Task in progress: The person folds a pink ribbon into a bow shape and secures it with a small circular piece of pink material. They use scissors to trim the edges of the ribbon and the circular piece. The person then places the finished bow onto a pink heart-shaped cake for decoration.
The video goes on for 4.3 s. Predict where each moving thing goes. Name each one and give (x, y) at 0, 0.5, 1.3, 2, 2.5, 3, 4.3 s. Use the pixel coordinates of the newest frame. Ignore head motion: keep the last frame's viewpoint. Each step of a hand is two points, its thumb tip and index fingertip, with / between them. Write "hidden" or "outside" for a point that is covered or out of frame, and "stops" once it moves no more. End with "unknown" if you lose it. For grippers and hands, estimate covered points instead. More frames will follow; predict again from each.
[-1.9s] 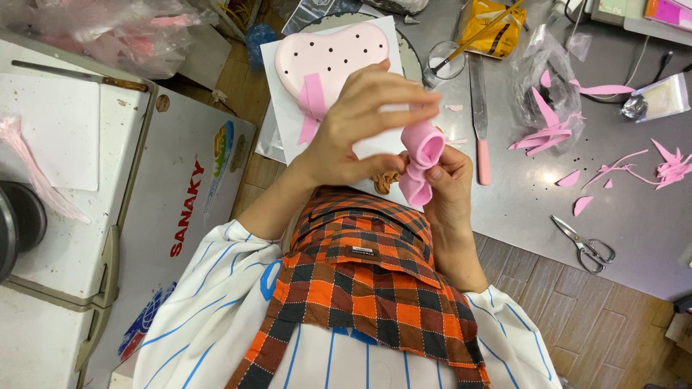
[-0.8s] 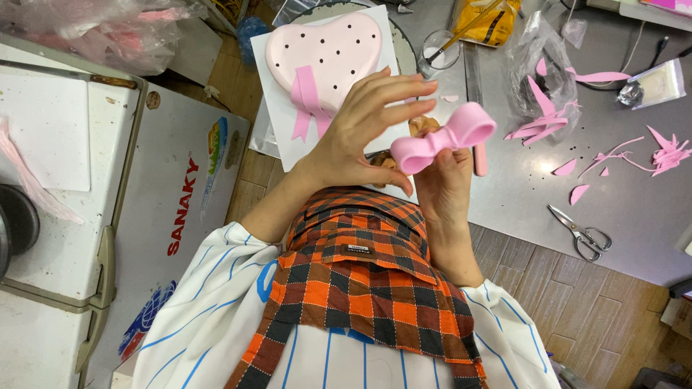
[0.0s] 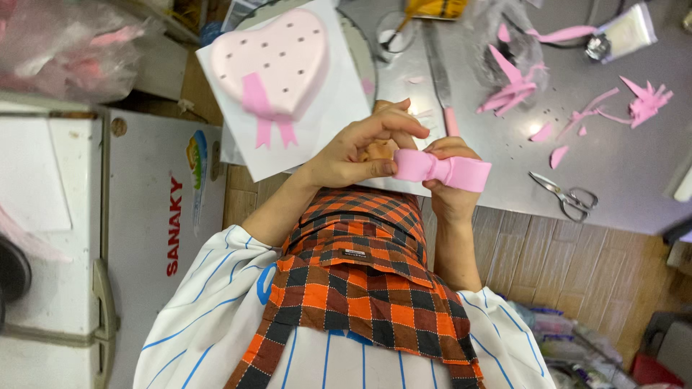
pink fondant bow: (440, 170) (528, 158) (600, 119) (324, 79) (231, 70) (233, 70) (243, 75)
left hand: (397, 172)/(421, 132) (495, 161)/(515, 125) (590, 113)/(604, 85) (299, 104)/(282, 66) (211, 86)/(197, 56) (218, 87)/(204, 58) (195, 86)/(179, 53)
right hand: (419, 184)/(434, 157) (511, 169)/(522, 148) (596, 137)/(610, 125) (341, 103)/(344, 75) (249, 87)/(243, 56) (248, 87)/(243, 58) (276, 94)/(276, 48)

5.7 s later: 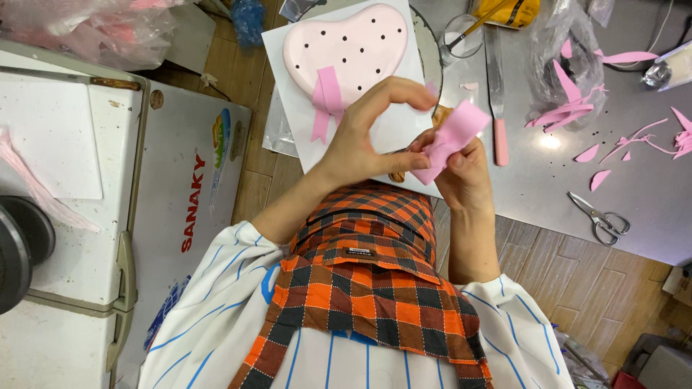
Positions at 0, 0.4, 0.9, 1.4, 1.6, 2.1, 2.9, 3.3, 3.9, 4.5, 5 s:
pink fondant bow: (447, 144) (581, 181) outside outside outside outside outside outside outside outside outside
metal scissors: (600, 219) (600, 219) (600, 219) (600, 219) (579, 208) (530, 180) (590, 173) (589, 179) (590, 184) (575, 186) (595, 183)
left hand: (430, 165)/(431, 109) (563, 188)/(579, 173) outside outside outside outside outside outside outside outside outside
right hand: (454, 163)/(435, 132) (549, 192)/(559, 161) outside outside (628, 199)/(640, 186) (599, 199)/(616, 169) outside outside outside (640, 194)/(653, 183) outside

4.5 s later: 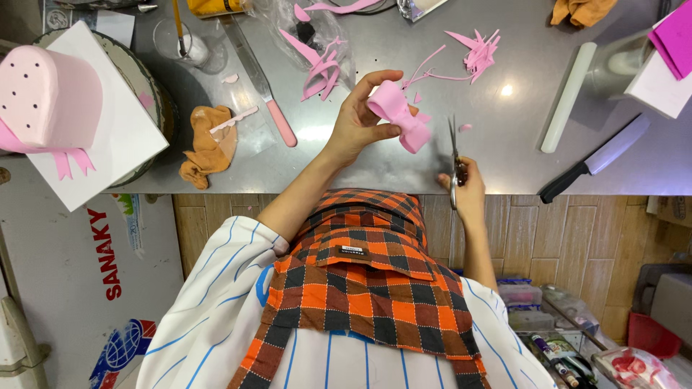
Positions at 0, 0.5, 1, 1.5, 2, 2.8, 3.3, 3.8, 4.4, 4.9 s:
pink fondant bow: (401, 116) (398, 112) (397, 115) (402, 118) (402, 122) (408, 125) (399, 129) (386, 137) (380, 118) (406, 119)
metal scissors: (455, 162) (442, 161) (444, 164) (445, 162) (443, 163) (445, 166) (470, 137) (474, 126) (471, 126) (466, 137)
left hand: (401, 133)/(397, 74) (403, 136)/(394, 77) (405, 136)/(396, 80) (410, 144)/(404, 86) (407, 145)/(406, 86) (406, 145)/(412, 89) (396, 139)/(413, 99) (387, 154)/(393, 131) (387, 122)/(380, 99) (384, 112)/(389, 101)
right hand: (437, 172)/(455, 157) (423, 190)/(455, 151) (433, 182)/(456, 154) (429, 183)/(457, 153) (429, 184)/(456, 155) (426, 179)/(453, 159) (455, 146)/(476, 140) (472, 144)/(489, 129) (467, 141)/(485, 127) (399, 126)/(420, 96)

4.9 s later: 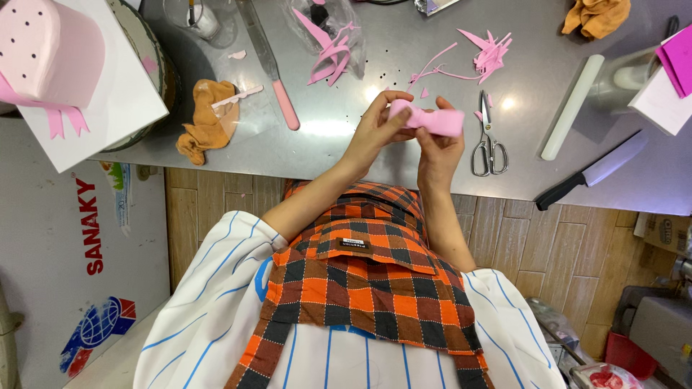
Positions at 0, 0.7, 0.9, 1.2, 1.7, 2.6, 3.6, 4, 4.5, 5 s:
pink fondant bow: (425, 119) (429, 132) (426, 155) (429, 151) (428, 151) (458, 149) (438, 147) (423, 148) (413, 148) (417, 146)
left hand: (406, 110)/(411, 99) (398, 111)/(412, 98) (414, 140)/(424, 131) (430, 157)/(440, 136) (428, 159)/(432, 143) (417, 157)/(423, 144) (398, 152)/(407, 151) (406, 156)/(415, 129) (390, 154)/(400, 126) (398, 150)/(396, 128)
right hand: (417, 125)/(440, 98) (423, 141)/(457, 80) (429, 168)/(443, 81) (434, 159)/(439, 82) (432, 160)/(443, 84) (453, 166)/(487, 86) (423, 159)/(472, 101) (415, 159)/(445, 124) (410, 160)/(430, 129) (429, 163)/(449, 143)

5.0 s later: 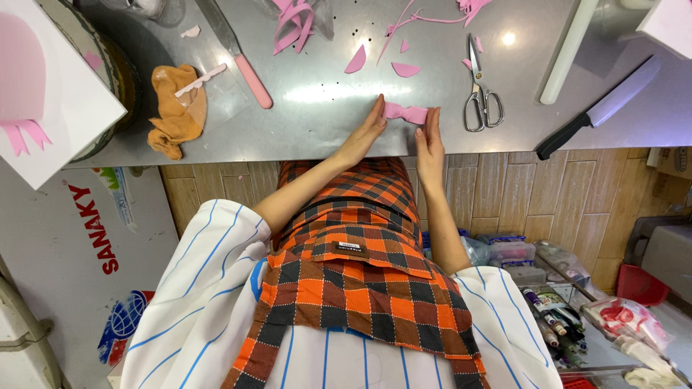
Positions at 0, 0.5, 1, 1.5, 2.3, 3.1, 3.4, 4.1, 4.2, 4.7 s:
pink fondant bow: (405, 112) (406, 106) (406, 106) (406, 106) (406, 106) (403, 107) (406, 100) (397, 95) (400, 94) (402, 92)
left hand: (383, 120)/(380, 95) (387, 119)/(379, 86) (366, 77)/(365, 57) outside (299, 102)/(297, 94) (375, 121)/(386, 86) (387, 106)/(394, 90) (368, 107)/(383, 81) (365, 108)/(379, 82) (364, 87)/(366, 96)
right hand: (418, 129)/(439, 106) (415, 133)/(451, 101) (439, 112)/(463, 88) (452, 94)/(456, 82) (374, 21)/(380, 13) (407, 75)/(413, 73) (412, 101)/(416, 97) (398, 95)/(421, 64) (410, 99)/(429, 66) (392, 107)/(421, 63)

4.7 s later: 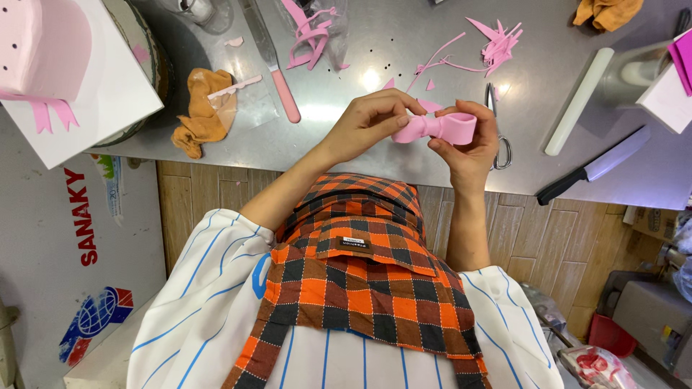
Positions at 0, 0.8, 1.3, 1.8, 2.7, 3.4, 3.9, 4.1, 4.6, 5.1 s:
pink fondant bow: (434, 128) (431, 121) (391, 92) (290, 82) (303, 87) (314, 95) (337, 106) (342, 107) (345, 103) (337, 104)
left hand: (405, 120)/(404, 127) (401, 123)/(419, 102) (386, 111)/(395, 72) (299, 93)/(296, 62) (309, 99)/(305, 72) (321, 108)/(317, 77) (348, 115)/(337, 87) (350, 118)/(340, 89) (352, 117)/(343, 86) (355, 116)/(334, 81)
right hand: (426, 141)/(459, 104) (422, 138)/(460, 110) (411, 136)/(444, 80) (362, 125)/(357, 109) (352, 102)/(364, 89) (361, 81)/(363, 76) (352, 105)/(371, 91) (373, 103)/(394, 84) (362, 107)/(386, 53) (393, 106)/(402, 96)

